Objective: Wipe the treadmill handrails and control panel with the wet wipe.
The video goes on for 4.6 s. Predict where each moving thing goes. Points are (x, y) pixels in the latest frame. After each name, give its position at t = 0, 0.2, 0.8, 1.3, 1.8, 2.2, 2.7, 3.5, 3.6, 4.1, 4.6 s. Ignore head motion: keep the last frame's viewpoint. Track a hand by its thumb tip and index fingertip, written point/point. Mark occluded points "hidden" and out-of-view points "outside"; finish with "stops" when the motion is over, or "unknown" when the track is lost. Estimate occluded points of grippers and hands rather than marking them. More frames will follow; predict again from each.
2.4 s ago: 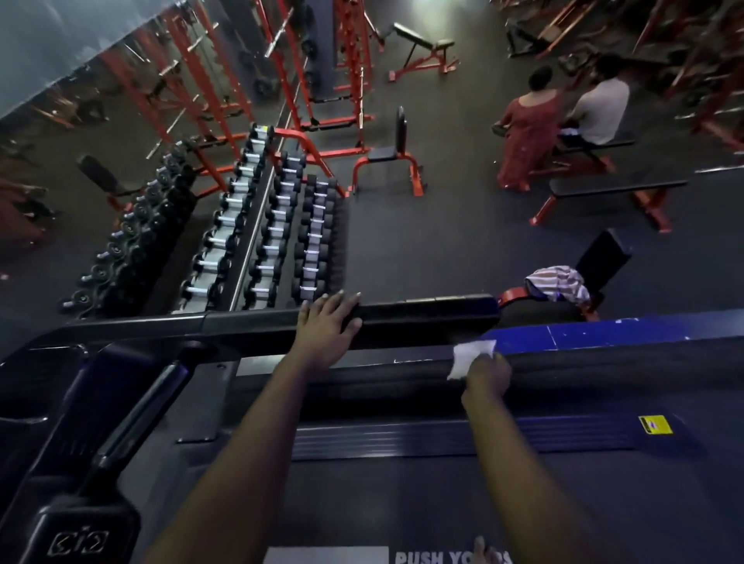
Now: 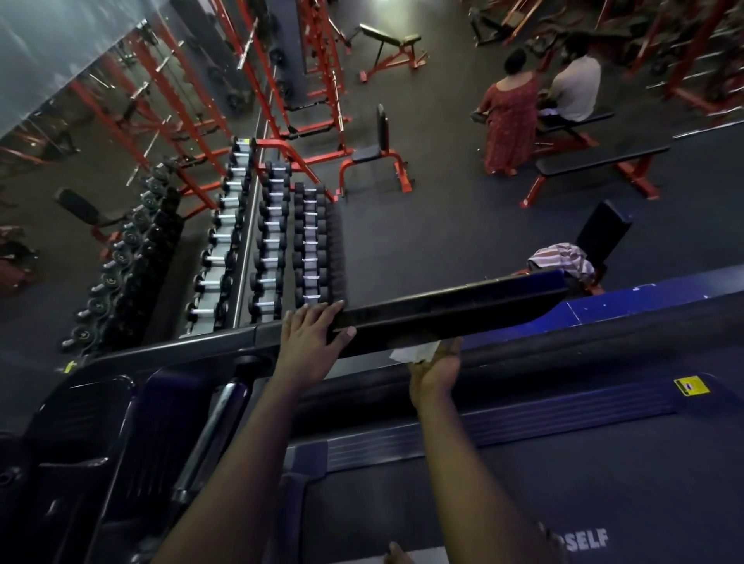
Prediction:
white wet wipe: (416, 352) (403, 351) (350, 366) (317, 378) (293, 364) (231, 317) (161, 361) (155, 366) (179, 355) (78, 378) (78, 381)
left hand: (349, 326)/(340, 298) (323, 331)/(317, 303) (267, 349)/(268, 314) (250, 358)/(257, 322) (208, 390)/(209, 368) (167, 408)/(162, 388) (104, 384)/(97, 371) (87, 414)/(63, 405) (86, 420)/(64, 407) (77, 400)/(46, 399) (80, 397)/(47, 398)
right hand: (452, 337)/(435, 325) (445, 334)/(430, 332) (396, 354)/(364, 348) (327, 380)/(328, 370) (306, 358)/(288, 355) (255, 321)/(228, 312) (168, 374)/(151, 344) (163, 374)/(146, 347) (186, 366)/(168, 340) (90, 369)/(63, 366) (90, 374)/(62, 376)

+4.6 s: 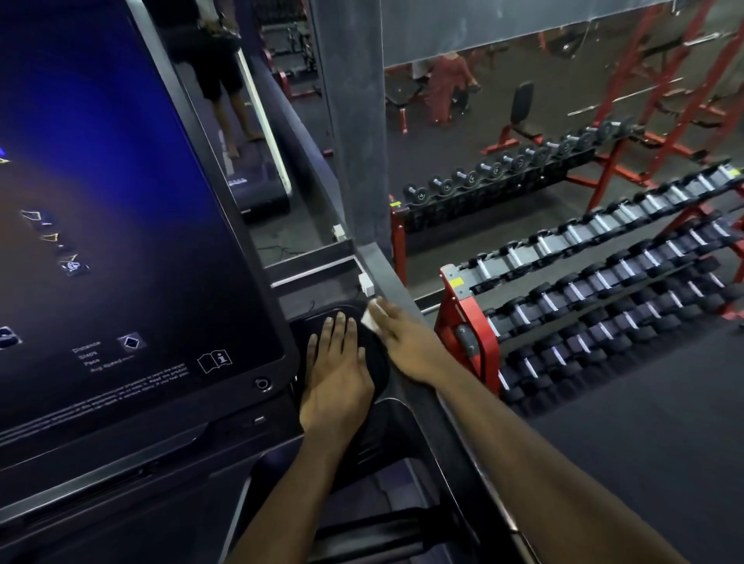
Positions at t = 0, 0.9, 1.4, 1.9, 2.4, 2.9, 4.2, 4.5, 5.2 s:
white wet wipe: (370, 319) (385, 303) (344, 295) (443, 382) (468, 423) (485, 456) (360, 363) (346, 371) (343, 342)
left hand: (354, 346)/(347, 314) (357, 348)/(347, 314) (357, 346)/(347, 313) (360, 346)/(347, 317) (362, 348)/(346, 318) (364, 348)/(345, 319) (278, 292)/(274, 242) (282, 286)/(264, 233) (274, 284)/(260, 235)
right hand: (379, 327)/(369, 301) (388, 294)/(377, 313) (348, 286)/(343, 305) (453, 367)/(434, 371) (485, 408)/(454, 404) (495, 425)/(477, 435) (340, 393)/(340, 349) (338, 394)/(357, 353) (349, 347)/(349, 310)

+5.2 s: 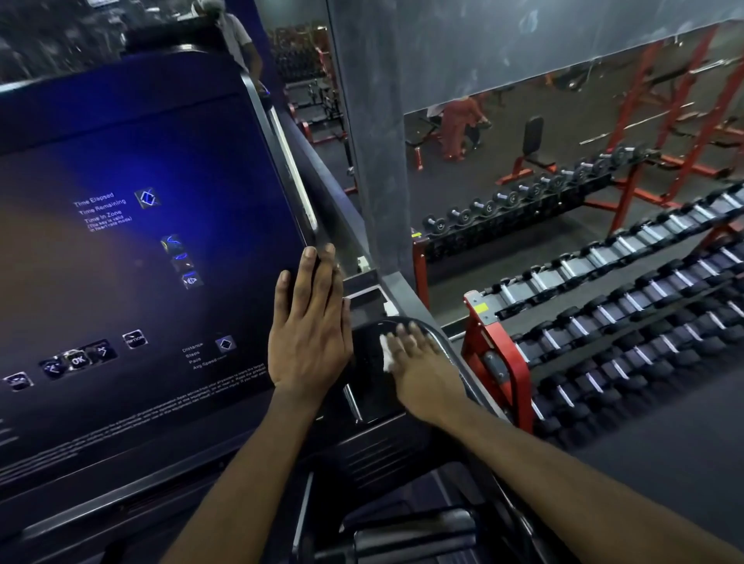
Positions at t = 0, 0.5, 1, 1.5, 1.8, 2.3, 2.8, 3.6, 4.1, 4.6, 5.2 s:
white wet wipe: (388, 351) (412, 362) (393, 356) (395, 368) (385, 337) (409, 375) (441, 393) (429, 426) (402, 446) (433, 432) (428, 413)
left hand: (339, 294)/(326, 255) (340, 293)/(326, 253) (339, 293)/(327, 254) (341, 294)/(327, 255) (342, 293)/(329, 257) (341, 297)/(331, 270) (351, 303)/(333, 306) (362, 324)/(330, 324) (353, 321)/(319, 337) (358, 321)/(322, 332) (359, 327)/(320, 335)
right hand: (395, 356)/(392, 322) (387, 395)/(383, 360) (393, 368)/(392, 339) (397, 386)/(392, 353) (369, 363)/(364, 329) (389, 395)/(389, 380) (394, 415)/(433, 381) (401, 422)/(438, 423) (360, 425)/(400, 419) (400, 432)/(427, 411) (394, 382)/(436, 396)

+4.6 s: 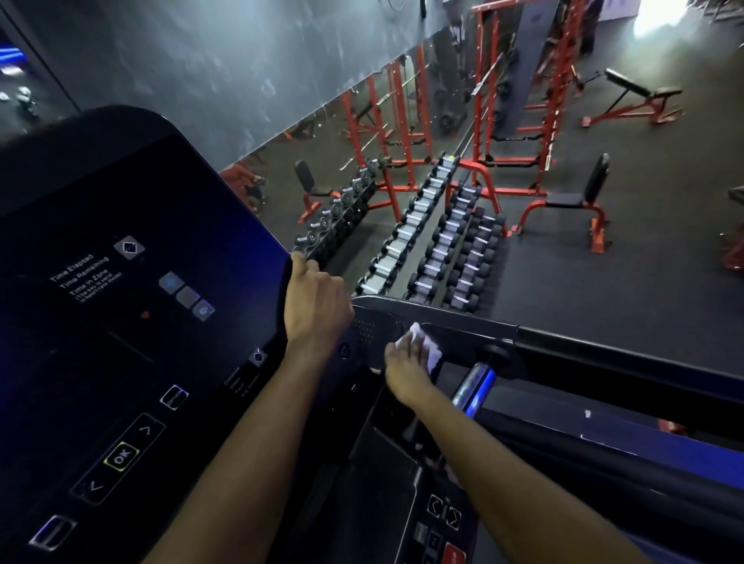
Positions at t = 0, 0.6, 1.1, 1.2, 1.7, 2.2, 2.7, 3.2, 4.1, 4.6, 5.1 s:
white wet wipe: (424, 345) (414, 334) (442, 351) (449, 354) (437, 352) (418, 374) (396, 400) (370, 432) (383, 439) (405, 458) (450, 434)
left hand: (338, 290)/(317, 316) (343, 293)/(319, 317) (342, 292)/(317, 315) (342, 292)/(316, 316) (347, 291)/(319, 316) (344, 291)/(317, 314) (347, 293)/(318, 317) (380, 318)/(364, 323) (336, 527)/(328, 494) (378, 553)/(347, 532) (379, 548)/(350, 519)
right hand: (407, 361)/(410, 340) (381, 330)/(409, 324) (411, 331)/(442, 341) (419, 321)/(442, 345) (397, 346)/(437, 348) (346, 392)/(368, 406) (349, 427)/(366, 429) (365, 473)/(363, 456) (388, 495)/(367, 459) (432, 488)/(402, 455) (453, 480)/(435, 444)

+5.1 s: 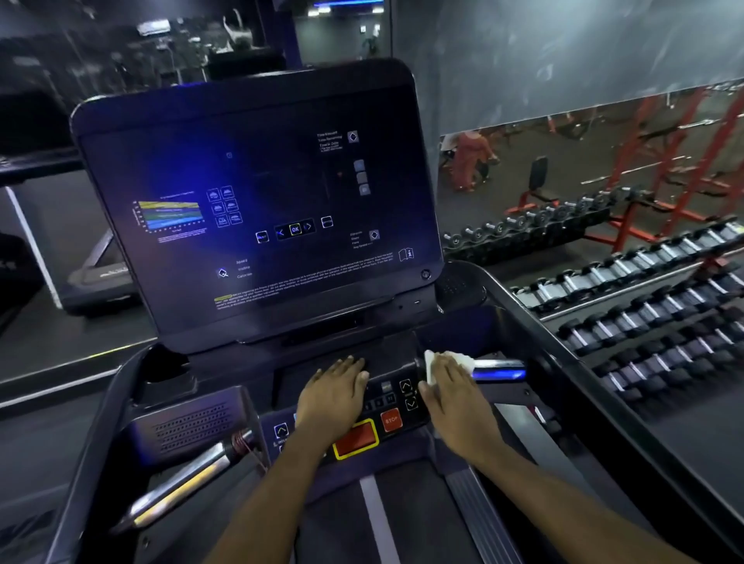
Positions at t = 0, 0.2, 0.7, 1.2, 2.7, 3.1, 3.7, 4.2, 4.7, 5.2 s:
white wet wipe: (448, 363) (463, 362) (487, 362) (530, 361) (485, 388) (443, 389) (469, 375) (466, 351) (459, 354) (452, 358)
left hand: (361, 371)/(360, 355) (382, 364)/(385, 347) (420, 361)/(418, 337) (420, 359)/(420, 338) (421, 362)/(416, 331) (414, 349)/(417, 331) (412, 343)/(418, 334) (411, 342)/(417, 334) (411, 343)/(416, 333) (408, 350)/(414, 334)
right hand: (426, 380)/(436, 365) (434, 367)/(445, 353) (456, 367)/(467, 353) (493, 363)/(498, 358) (531, 354)/(499, 348) (475, 346)/(452, 358) (460, 343)/(459, 364) (434, 351)/(434, 368) (468, 344)/(476, 364) (446, 391)/(435, 357)

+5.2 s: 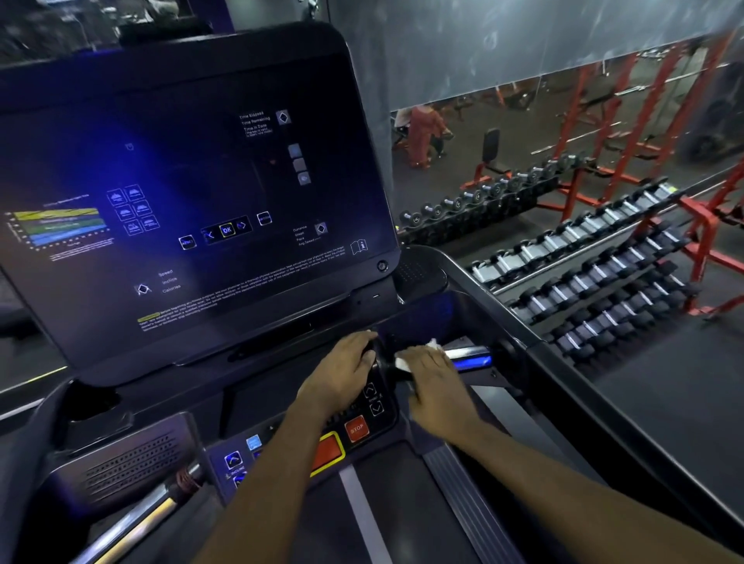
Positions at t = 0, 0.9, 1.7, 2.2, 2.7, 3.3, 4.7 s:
white wet wipe: (416, 354) (336, 341) (44, 456) (26, 474) outside hidden hidden
left hand: (370, 351)/(375, 332) (243, 393)/(245, 371) outside outside outside unknown
right hand: (413, 389)/(399, 355) (352, 344)/(338, 349) (65, 455)/(50, 459) (49, 477)/(19, 475) outside unknown

